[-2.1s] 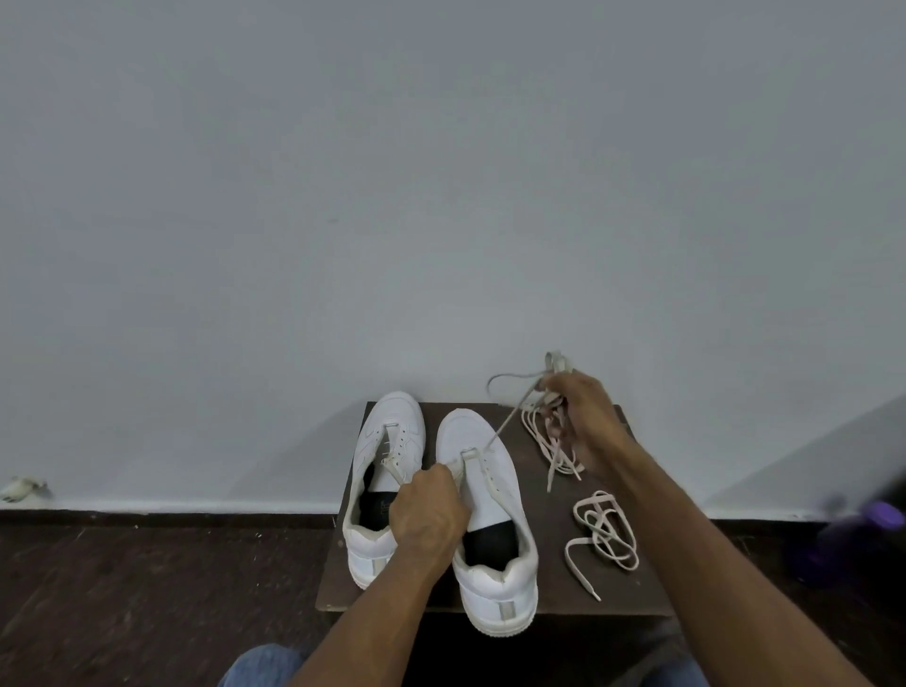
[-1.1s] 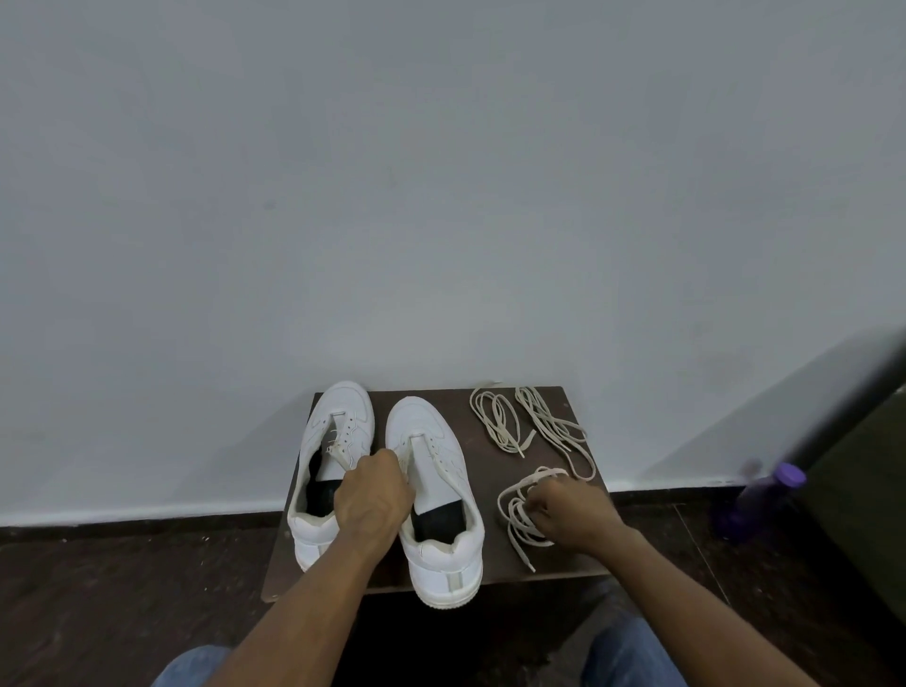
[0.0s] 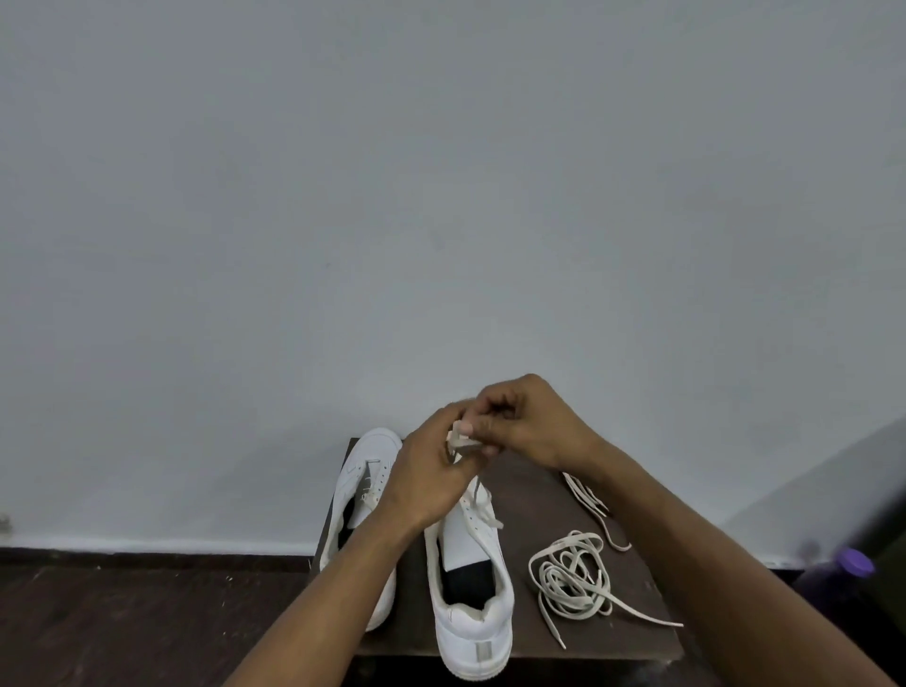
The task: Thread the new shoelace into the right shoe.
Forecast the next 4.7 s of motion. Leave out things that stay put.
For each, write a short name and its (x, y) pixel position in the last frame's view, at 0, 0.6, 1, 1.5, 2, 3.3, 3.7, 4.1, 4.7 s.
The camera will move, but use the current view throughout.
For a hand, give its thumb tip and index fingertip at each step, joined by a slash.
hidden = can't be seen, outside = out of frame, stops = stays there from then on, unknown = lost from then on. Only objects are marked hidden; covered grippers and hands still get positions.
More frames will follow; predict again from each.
off-white shoelace: (470, 467) (398, 529) (470, 552) (440, 554) (442, 559) (444, 558) (445, 558) (446, 559) (447, 527)
left hand: (494, 446)/(489, 412) (346, 470)/(367, 469) (396, 457)/(428, 442) (438, 496)/(453, 487) (456, 510)/(466, 511) (457, 498)/(458, 494) (458, 492)/(458, 494) (451, 491)/(451, 495) (394, 382)/(406, 385)
right hand: (460, 424)/(467, 430) (647, 230)/(641, 260) (509, 390)/(509, 381) (490, 485)/(487, 492) (473, 493)/(464, 495) (473, 490)/(466, 496) (477, 490)/(467, 498) (465, 488)/(465, 496) (454, 495)/(445, 475)

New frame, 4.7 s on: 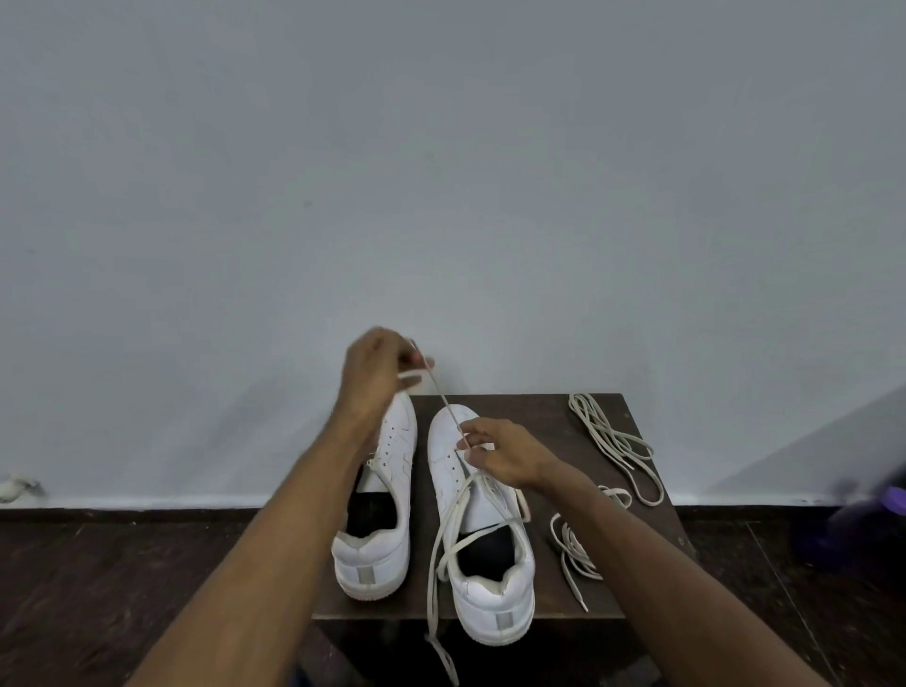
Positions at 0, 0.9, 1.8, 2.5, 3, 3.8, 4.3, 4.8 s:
off-white shoelace: (459, 499) (450, 470) (475, 460) (459, 435) (512, 417) (533, 432) stops
left hand: (391, 338)/(404, 341) (329, 269)/(335, 275) (352, 301)/(359, 304) (466, 341)/(471, 350) (460, 410)/(456, 404) (435, 464)/(441, 473) (436, 463)/(446, 472) (429, 441)/(429, 437)
right hand: (468, 455)/(457, 433) (462, 508)/(474, 529) (554, 100)/(537, 44) (493, 344)/(483, 333) (573, 255)/(568, 268) (462, 451)/(457, 459) (461, 452)/(462, 460) (458, 480)/(455, 479)

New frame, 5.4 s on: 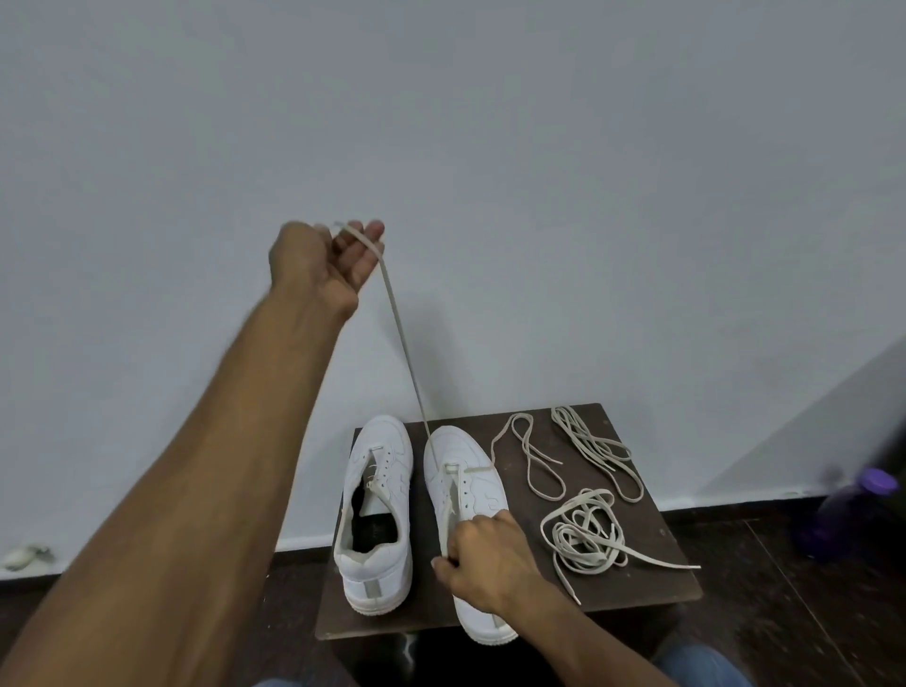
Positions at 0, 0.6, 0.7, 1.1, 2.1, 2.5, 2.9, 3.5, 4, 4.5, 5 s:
off-white shoelace: (442, 456) (428, 430) (429, 432) (432, 437) (454, 335) (467, 365) (406, 410) (390, 350) (403, 340) (450, 255) (482, 281)
white sneaker: (473, 521) (474, 524) (474, 524) (474, 524) (474, 524) (474, 524) (468, 530) (470, 522) (445, 476) stops
left hand: (317, 242)/(335, 223) (272, 126)/(287, 90) (272, 123)/(287, 91) (288, 130)/(301, 102) (341, 75)/(366, 73) (335, 87)/(361, 89) (288, 132)/(308, 108) outside outside outside outside
right hand: (436, 550)/(468, 561) (491, 465)/(492, 475) (517, 454)/(519, 446) (525, 427)/(534, 441) outside outside (431, 559)/(464, 556) (436, 563)/(461, 549) (470, 121)/(451, 105) outside outside

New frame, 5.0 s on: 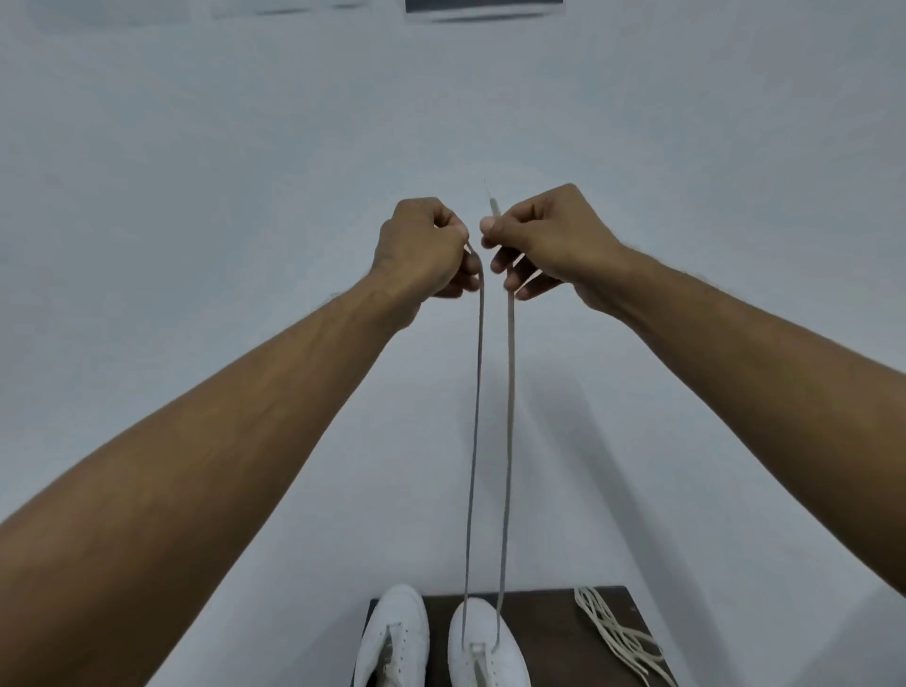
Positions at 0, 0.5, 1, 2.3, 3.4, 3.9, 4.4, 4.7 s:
off-white shoelace: (507, 475) (524, 626) (528, 619) (529, 621) (499, 654) (452, 631) (400, 604) (494, 652)
white sneaker: (487, 657) (487, 657) outside outside outside outside outside outside
left hand: (447, 236)/(464, 240) (471, 465)/(481, 460) (475, 634)/(469, 630) (454, 679)/(473, 686) (398, 556)/(401, 539) unknown
right hand: (487, 230)/(491, 257) (513, 556)/(494, 545) (484, 661)/(488, 686) (471, 654)/(471, 668) outside outside outside outside

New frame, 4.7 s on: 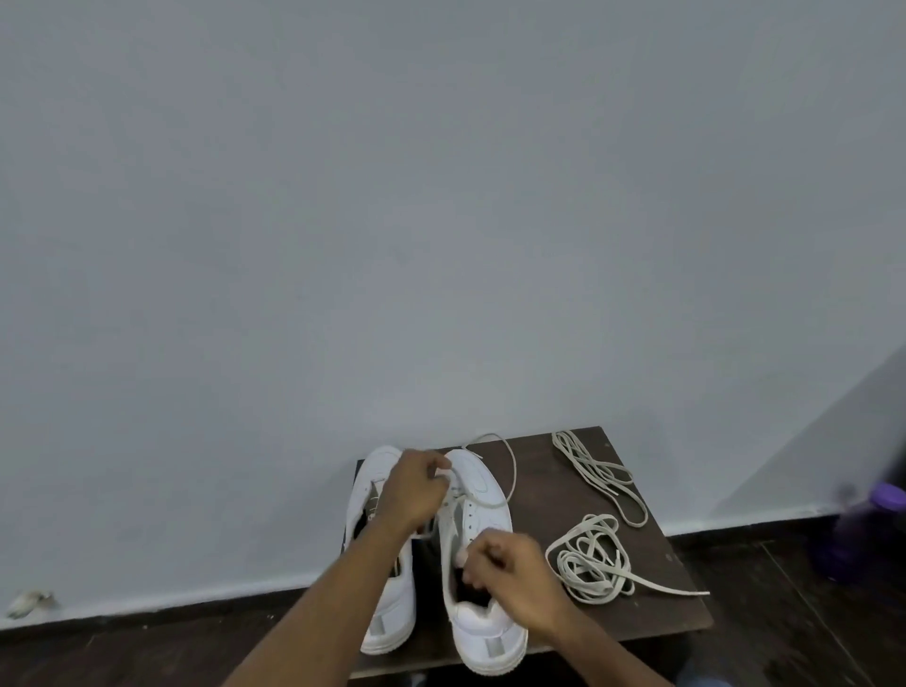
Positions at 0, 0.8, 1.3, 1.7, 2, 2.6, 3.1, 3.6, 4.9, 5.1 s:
off-white shoelace: (474, 494) (496, 454) (519, 371) (492, 443) (453, 485) (422, 513) (467, 497) (471, 498) (477, 490) (481, 480)
left hand: (442, 479)/(451, 469) (482, 444)/(486, 462) (493, 394)/(513, 412) (498, 459)/(497, 445) (459, 490)/(460, 425) (398, 361)/(414, 369) (464, 494)/(470, 506) (462, 490)/(465, 495) (461, 511)/(463, 494) (451, 510)/(449, 504)
right hand: (458, 558)/(468, 567) (474, 437)/(473, 440) (506, 332)/(488, 321) (489, 372)/(473, 363) (490, 408)/(473, 403) (465, 549)/(471, 524) (486, 502)/(480, 507) (489, 505)/(475, 504) (522, 439)/(509, 437) (558, 326)/(555, 320)

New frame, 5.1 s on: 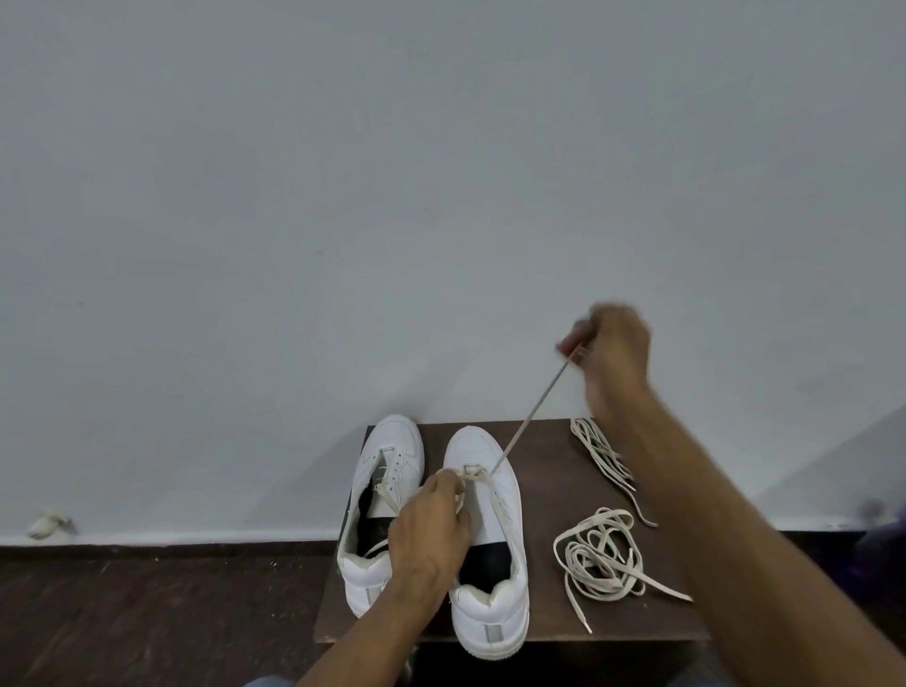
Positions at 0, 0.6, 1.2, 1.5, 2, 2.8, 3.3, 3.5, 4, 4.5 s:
off-white shoelace: (497, 465) (507, 468) (456, 483) (451, 488) (454, 487) (436, 479) (420, 499) (432, 499) (464, 482) (445, 477)
left hand: (460, 490)/(459, 484) (448, 500)/(458, 504) (431, 504)/(454, 500) (441, 504)/(455, 507) (435, 492)/(452, 498) (336, 303)/(336, 291) (316, 310)/(313, 293) (420, 454)/(422, 460) (444, 487)/(441, 501) (428, 396)/(437, 395)
right hand: (598, 307)/(595, 301) (530, 265)/(504, 256) (470, 492)/(462, 496) (464, 484)/(463, 490) (465, 491)/(455, 494) (440, 591)/(453, 565) (430, 571)/(454, 580) (480, 517)/(477, 516) (474, 532)/(494, 501) (491, 530)/(497, 505)

